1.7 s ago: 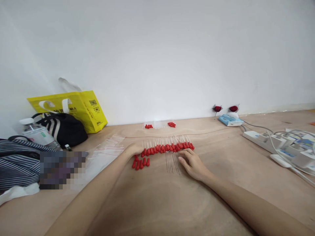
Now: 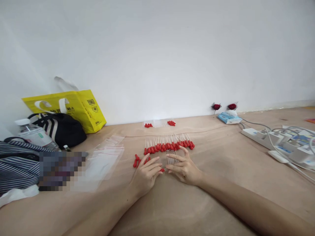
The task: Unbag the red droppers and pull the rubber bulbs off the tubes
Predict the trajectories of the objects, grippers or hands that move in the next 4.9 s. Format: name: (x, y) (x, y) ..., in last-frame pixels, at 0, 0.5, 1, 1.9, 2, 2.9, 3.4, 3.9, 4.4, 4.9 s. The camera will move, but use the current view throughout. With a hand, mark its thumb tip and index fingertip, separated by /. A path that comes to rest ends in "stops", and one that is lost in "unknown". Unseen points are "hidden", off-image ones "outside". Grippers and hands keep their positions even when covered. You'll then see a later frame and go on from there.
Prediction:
red rubber bulb: (162, 170) (158, 167) (131, 155) hidden hidden hidden hidden hidden hidden hidden
clear glass dropper tube: (168, 170) (178, 160) (180, 153) (179, 161) stops
red rubber bulb: (145, 152) (145, 152) (145, 152) (147, 152) (147, 151) (154, 168) (161, 170) (163, 172) (157, 166) (132, 156)
clear glass dropper tube: (145, 144) (145, 144) (145, 144) (147, 143) (147, 143) (165, 159) (168, 168) (169, 172) (178, 156) (182, 152)
left hand: (160, 170)/(164, 171) (155, 167)/(159, 166) (132, 155)/(130, 153) (152, 148)/(147, 151) (153, 148)/(148, 152) (153, 168)/(153, 170) (160, 171)/(162, 169) (164, 172)/(164, 173) (155, 165)/(158, 163) (133, 157)/(130, 155)
right hand: (171, 171)/(165, 171) (181, 162)/(176, 160) (185, 158)/(178, 156) (181, 161)/(175, 156) (184, 159)/(177, 155) (181, 162)/(179, 149) (167, 169)/(163, 167) (170, 172)/(164, 171) (185, 158)/(178, 153) (191, 157)/(184, 155)

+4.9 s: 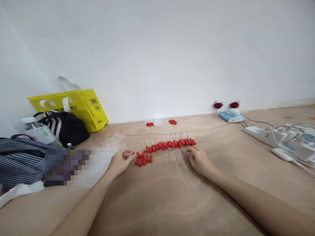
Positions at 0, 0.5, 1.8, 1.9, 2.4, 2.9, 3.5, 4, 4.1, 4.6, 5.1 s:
clear glass dropper tube: (183, 150) (181, 159) (182, 158) (182, 158) (182, 158) (182, 158) (182, 158) (182, 158) (182, 158) (182, 158) hidden
red rubber bulb: (147, 150) (147, 150) (143, 146) (143, 144) (160, 161) (167, 162) (168, 162) (169, 164) (163, 162) (134, 145) (137, 158)
clear glass dropper tube: (147, 142) (147, 142) (145, 131) (146, 134) (170, 161) (174, 163) (173, 162) (174, 165) (177, 162) (184, 150) (181, 159)
left hand: (134, 155)/(132, 153) (134, 154)/(133, 157) (145, 141)/(142, 147) (147, 144)/(146, 150) (162, 161)/(161, 163) (166, 164)/(169, 161) (166, 163)/(170, 162) (164, 164)/(168, 166) (161, 163)/(164, 165) (135, 148)/(134, 145) (140, 153)/(135, 154)
right hand: (193, 155)/(185, 153) (183, 158)/(177, 158) (187, 151)/(186, 150) (185, 150)/(184, 149) (172, 164)/(168, 155) (175, 163)/(172, 161) (173, 162)/(169, 162) (175, 165)/(169, 165) (179, 161)/(174, 162) (192, 154)/(185, 152) (183, 155)/(179, 157)

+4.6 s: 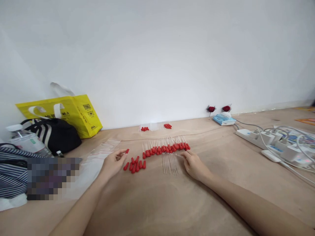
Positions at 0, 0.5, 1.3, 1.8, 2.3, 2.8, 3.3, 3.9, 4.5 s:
red rubber bulb: (127, 151) (130, 164) hidden hidden hidden hidden hidden hidden hidden
clear glass dropper tube: (178, 155) (176, 164) (178, 163) (178, 163) hidden hidden hidden hidden hidden
red rubber bulb: (144, 155) (144, 155) (140, 151) (137, 148) (149, 169) (153, 170) (155, 174) (144, 165) (131, 160)
clear glass dropper tube: (144, 147) (144, 147) (141, 139) (139, 134) (161, 165) (161, 170) (161, 173) (172, 162) (181, 155)
left hand: (128, 154)/(128, 151) (134, 160)/(128, 161) (142, 151)/(138, 156) (139, 142)/(137, 148) (149, 169)/(152, 169) (154, 171)/(156, 169) (153, 174)/(156, 176) (143, 166)/(147, 164) (139, 160)/(135, 160)
right hand: (186, 159)/(179, 157) (177, 161)/(173, 162) (183, 158)/(180, 161) (184, 158)/(181, 160) (176, 161)/(172, 152) (161, 170)/(158, 169) (165, 172)/(161, 174) (177, 163)/(173, 162) (185, 158)/(181, 160)

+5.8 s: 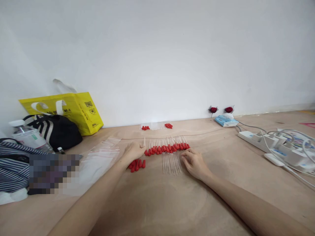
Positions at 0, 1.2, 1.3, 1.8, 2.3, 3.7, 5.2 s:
red rubber bulb: (145, 150) (155, 174) (155, 174) (155, 175) (132, 152) hidden hidden
clear glass dropper tube: (145, 142) (161, 174) (161, 174) (161, 174) (178, 153) (181, 162) hidden
red rubber bulb: (147, 153) (147, 153) (147, 153) (147, 153) (147, 153) hidden (154, 174)
clear glass dropper tube: hidden (144, 146) (144, 146) (144, 146) (144, 146) (143, 137) (161, 174)
left hand: (145, 147)/(142, 155) (153, 173)/(157, 174) (152, 173)/(157, 174) (151, 174)/(158, 175) (132, 155)/(135, 153) (143, 144)/(142, 145) (154, 175)/(156, 176)
right hand: (184, 157)/(181, 159) (163, 172)/(161, 173) (164, 173)/(161, 174) (164, 174)/(162, 175) (185, 158)/(178, 156) (184, 156)/(182, 158) (165, 173)/(159, 174)

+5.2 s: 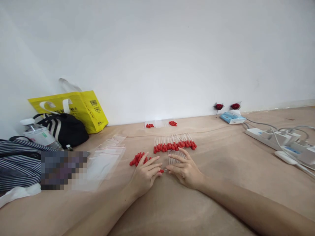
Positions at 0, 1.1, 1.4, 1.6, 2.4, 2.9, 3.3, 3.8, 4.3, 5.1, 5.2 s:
red rubber bulb: (161, 171) (135, 150) (140, 156) (140, 157) hidden hidden hidden hidden hidden hidden hidden
clear glass dropper tube: (167, 170) (189, 150) (188, 157) (189, 159) hidden hidden hidden hidden hidden hidden hidden
red rubber bulb: (155, 151) (155, 151) (155, 151) (155, 151) (157, 160) (158, 167) (163, 171) (164, 172) (164, 174) (137, 156) (138, 157)
clear glass dropper tube: (155, 141) (155, 141) (155, 141) (155, 141) (155, 139) (170, 157) (172, 170) (170, 172) (171, 173) (191, 152) (190, 155)
left hand: (161, 172)/(163, 172) (136, 153)/(134, 150) (146, 157)/(143, 158) (147, 156)/(144, 157) (158, 143)/(155, 147) (156, 169)/(154, 171) (160, 173)/(159, 173) (163, 174)/(167, 170) (161, 174)/(165, 177) (140, 156)/(138, 153) (143, 157)/(140, 156)
right hand: (171, 170)/(166, 171) (195, 152)/(191, 154) (190, 154)/(187, 157) (189, 155)/(184, 156) (191, 153)/(186, 154) (183, 161)/(179, 151) (171, 174)/(167, 168) (171, 174)/(165, 170) (175, 173)/(168, 174) (197, 156)/(191, 153) (194, 155)/(188, 154)

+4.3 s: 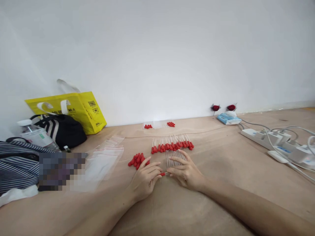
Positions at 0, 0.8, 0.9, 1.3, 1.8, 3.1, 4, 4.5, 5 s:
red rubber bulb: (162, 174) (136, 157) (137, 158) hidden hidden hidden hidden hidden hidden
clear glass dropper tube: (169, 173) (188, 152) (188, 155) (186, 160) hidden hidden hidden hidden hidden
red rubber bulb: (153, 151) (153, 151) (153, 151) (153, 151) hidden (160, 169) (146, 160) (130, 161) (129, 163)
clear glass dropper tube: (153, 142) (153, 142) (153, 142) (153, 142) (153, 141) (166, 168) (176, 158) (163, 155) (162, 159)
left hand: (159, 174)/(163, 177) (138, 157)/(136, 153) (141, 157)/(139, 157) (148, 159)/(145, 159) (158, 145)/(152, 149) (160, 170)/(163, 166) (144, 161)/(147, 160) (133, 154)/(131, 156) (130, 153)/(130, 156)
right hand: (172, 173)/(166, 174) (194, 156)/(188, 154) (191, 155)/(186, 154) (186, 155)/(182, 156) (192, 153)/(187, 155) (168, 170)/(164, 167) (179, 162)/(174, 159) (166, 158)/(163, 160) (160, 167)/(162, 165)

